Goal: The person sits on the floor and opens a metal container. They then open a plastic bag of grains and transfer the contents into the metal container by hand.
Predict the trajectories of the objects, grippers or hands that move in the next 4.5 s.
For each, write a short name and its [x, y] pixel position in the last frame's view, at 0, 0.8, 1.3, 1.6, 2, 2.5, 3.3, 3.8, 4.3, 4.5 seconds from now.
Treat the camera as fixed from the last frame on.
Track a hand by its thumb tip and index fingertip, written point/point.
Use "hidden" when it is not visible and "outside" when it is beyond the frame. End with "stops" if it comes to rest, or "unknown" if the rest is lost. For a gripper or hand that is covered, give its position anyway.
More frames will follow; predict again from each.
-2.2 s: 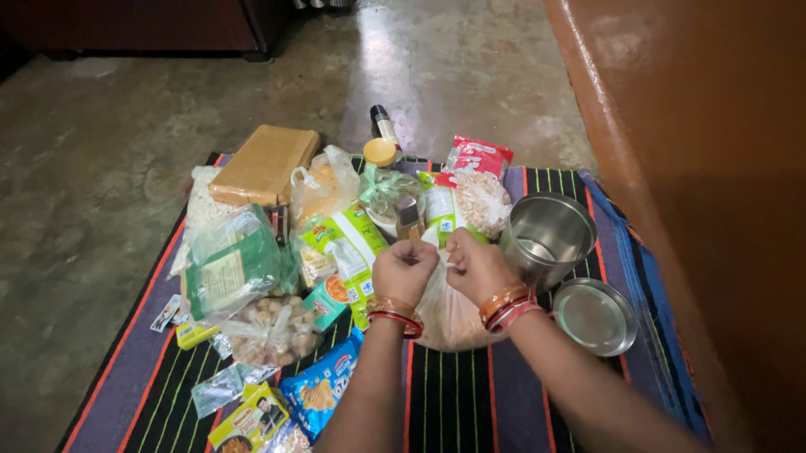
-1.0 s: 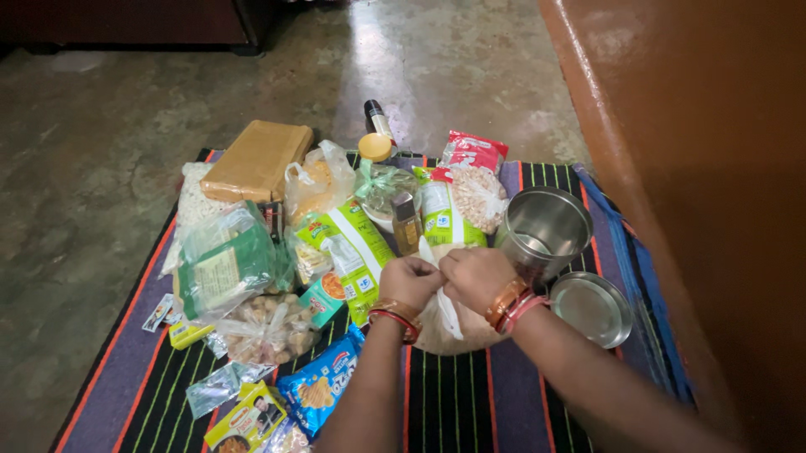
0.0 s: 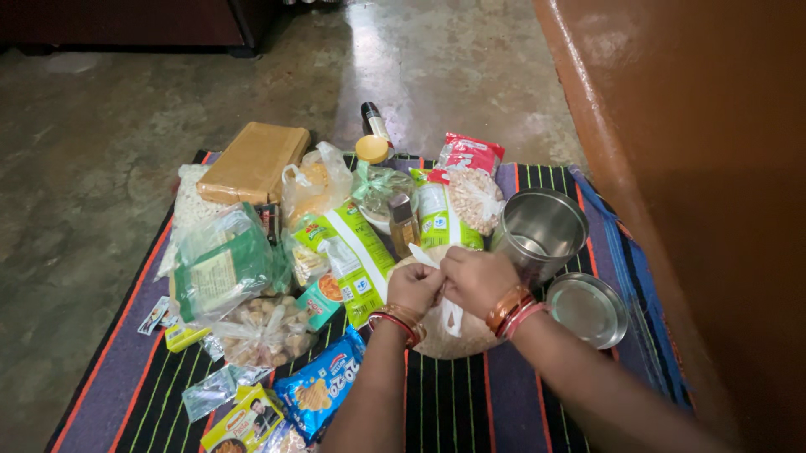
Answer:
white plastic bag of grains: [451, 325] [454, 321] [456, 318] [455, 316] [460, 319] [462, 307] [457, 311] [462, 299] [456, 272] [463, 282]
left hand: [444, 269]/[444, 281] [445, 273]/[443, 273] [428, 273]/[424, 262] [442, 276]/[436, 259] [434, 256]/[435, 258] [403, 245]/[407, 256] [461, 286]/[448, 284] [449, 271]/[438, 265] [375, 219]/[377, 218] [374, 201]/[371, 212]
right hand: [449, 282]/[455, 274] [452, 272]/[449, 265] [456, 260]/[457, 252] [457, 265]/[458, 260] [451, 276]/[441, 269] [485, 225]/[489, 223] [462, 277]/[464, 269] [463, 261]/[464, 251] [505, 194]/[505, 211] [536, 172]/[532, 188]

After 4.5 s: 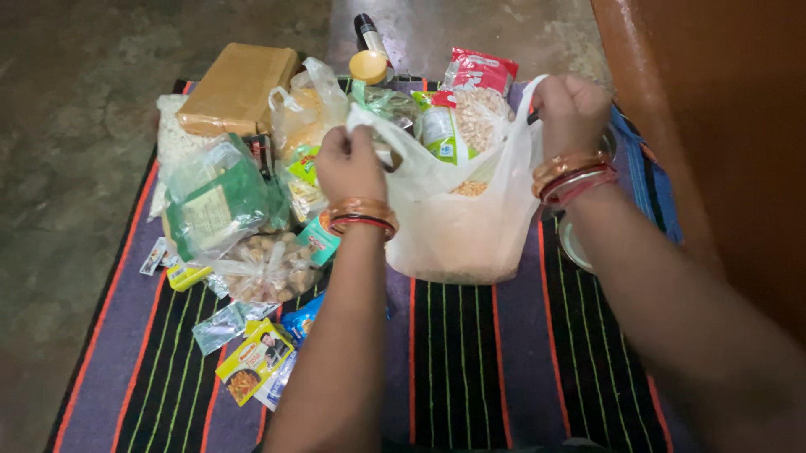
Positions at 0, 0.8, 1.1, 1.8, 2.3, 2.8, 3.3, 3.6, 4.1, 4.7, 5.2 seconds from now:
white plastic bag of grains: [458, 220] [462, 244] [475, 277] [462, 256] [455, 240] [456, 256] [454, 257] [459, 261] [466, 256] [478, 246] [459, 222]
left hand: [357, 131]/[355, 145] [400, 211]/[397, 193] [446, 212]/[448, 204] [435, 273]/[422, 211] [443, 288]/[430, 288] [440, 242]/[423, 224] [418, 213]/[405, 201] [419, 232]/[411, 205] [455, 314]/[426, 210] [464, 281]/[438, 192] [445, 230]/[444, 208]
right hand: [546, 90]/[540, 109] [540, 212]/[540, 212] [477, 211]/[471, 207] [504, 210]/[497, 198] [466, 276]/[476, 277] [472, 239]/[475, 229] [481, 195]/[477, 194] [483, 212]/[481, 201] [490, 303]/[490, 194] [499, 305]/[508, 204] [508, 197]/[520, 155]

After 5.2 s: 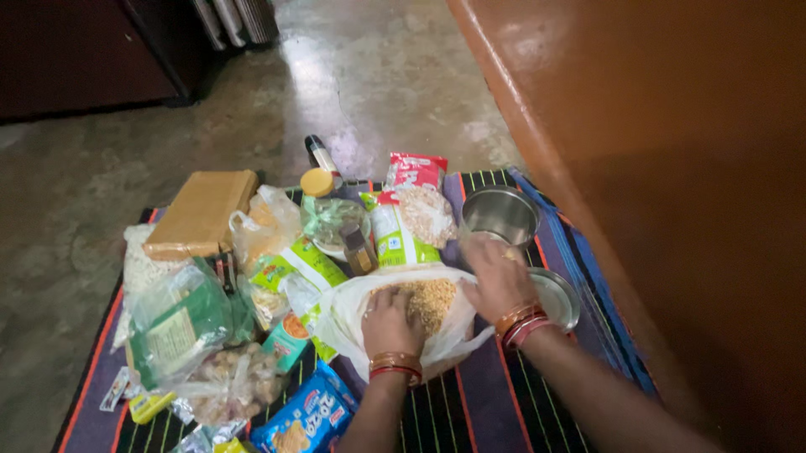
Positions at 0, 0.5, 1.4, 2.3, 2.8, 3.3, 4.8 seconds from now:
white plastic bag of grains: [416, 315] [404, 320] [399, 362] stops
steel container: [499, 219] [480, 231] [257, 316] [303, 418] [295, 359] [294, 374] [279, 402]
blue biscuit packet: [306, 416] [306, 416] outside outside outside outside outside
left hand: [413, 317]/[409, 296] [421, 317]/[418, 300] [340, 444]/[305, 407] [277, 416]/[269, 382] [340, 425]/[274, 392] [323, 412]/[294, 400] [285, 316]/[281, 302]
right hand: [463, 281]/[467, 243] [482, 262]/[477, 258] [291, 363]/[276, 358] outside [302, 402]/[299, 395] [307, 425]/[306, 416] [339, 322]/[337, 309]

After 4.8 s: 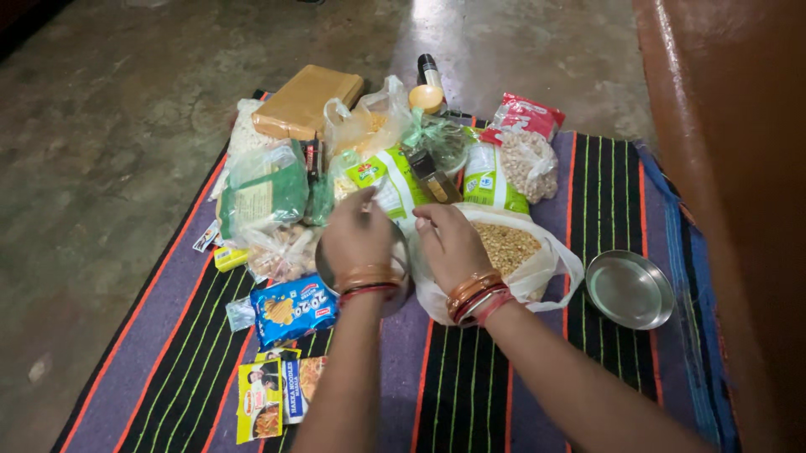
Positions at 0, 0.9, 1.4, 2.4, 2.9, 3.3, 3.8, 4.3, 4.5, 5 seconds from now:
handful of yellow grains: hidden [482, 270] [478, 257] [467, 249] [407, 207] [365, 230] [407, 239] [449, 247] [466, 250] [475, 255]
left hand: [372, 204]/[370, 192] [465, 247]/[468, 238] [458, 232]/[461, 240] [427, 225]/[465, 212] [354, 190]/[392, 166] [318, 218]/[347, 200] [314, 220]/[340, 210] [383, 186]/[409, 180] [446, 229]/[454, 229] [454, 237]/[468, 235]
right hand: [422, 221]/[420, 212] [496, 248]/[489, 239] [488, 231]/[480, 228] [496, 225]/[480, 219] [438, 174]/[420, 172] [376, 198]/[370, 196] [359, 209]/[347, 210] [434, 182]/[424, 182] [480, 228]/[469, 227] [491, 237]/[482, 238]

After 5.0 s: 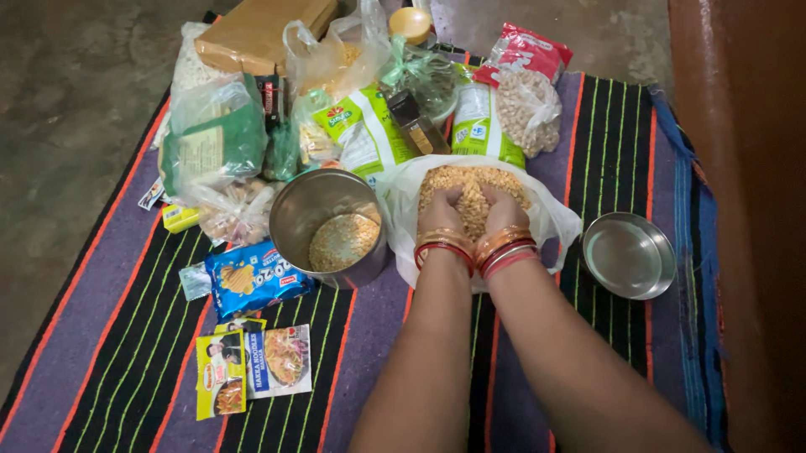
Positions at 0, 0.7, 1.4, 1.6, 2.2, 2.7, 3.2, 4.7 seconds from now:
handful of yellow grains: [472, 208] [472, 179] [355, 164] [352, 186] hidden hidden [462, 208] [344, 183]
left hand: [449, 187]/[464, 185] [429, 152]/[470, 144] [300, 155]/[331, 134] [306, 175]/[334, 156] [297, 162]/[332, 141] [405, 143]/[433, 132] [438, 188]/[451, 188] [291, 174]/[326, 148]
right hand: [491, 188]/[480, 188] [504, 153]/[490, 151] [377, 130]/[362, 131] [359, 155]/[345, 155] [359, 146]/[351, 147] [463, 144]/[457, 138] [474, 185]/[461, 183] [357, 151]/[346, 150]

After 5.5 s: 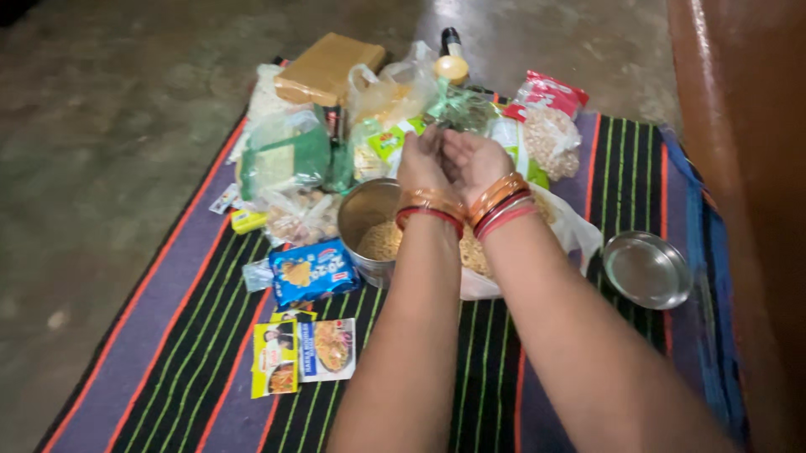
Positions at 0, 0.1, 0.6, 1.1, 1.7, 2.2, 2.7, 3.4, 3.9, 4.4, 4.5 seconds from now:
handful of yellow grains: [453, 216] [460, 217] [494, 224] [500, 221] [502, 222] [484, 184] [404, 195] [451, 225] [481, 243] [488, 236] [491, 238]
left hand: [410, 138]/[440, 128] [441, 127]/[470, 128] [471, 208]/[484, 212] [465, 196]/[493, 192] [465, 197]/[498, 191] [439, 160]/[478, 149] [365, 185]/[391, 178] [429, 140]/[444, 135] [455, 221]/[469, 219] [446, 211]/[479, 207] [447, 207]/[481, 202]
right hand: [464, 135]/[443, 132] [488, 139]/[469, 135] [509, 207]/[504, 212] [517, 198]/[503, 194] [524, 205]/[512, 199] [506, 163]/[498, 157] [407, 167]/[393, 177] [444, 134]/[432, 142] [500, 221]/[496, 231] [518, 211]/[503, 211] [522, 210]/[503, 208]

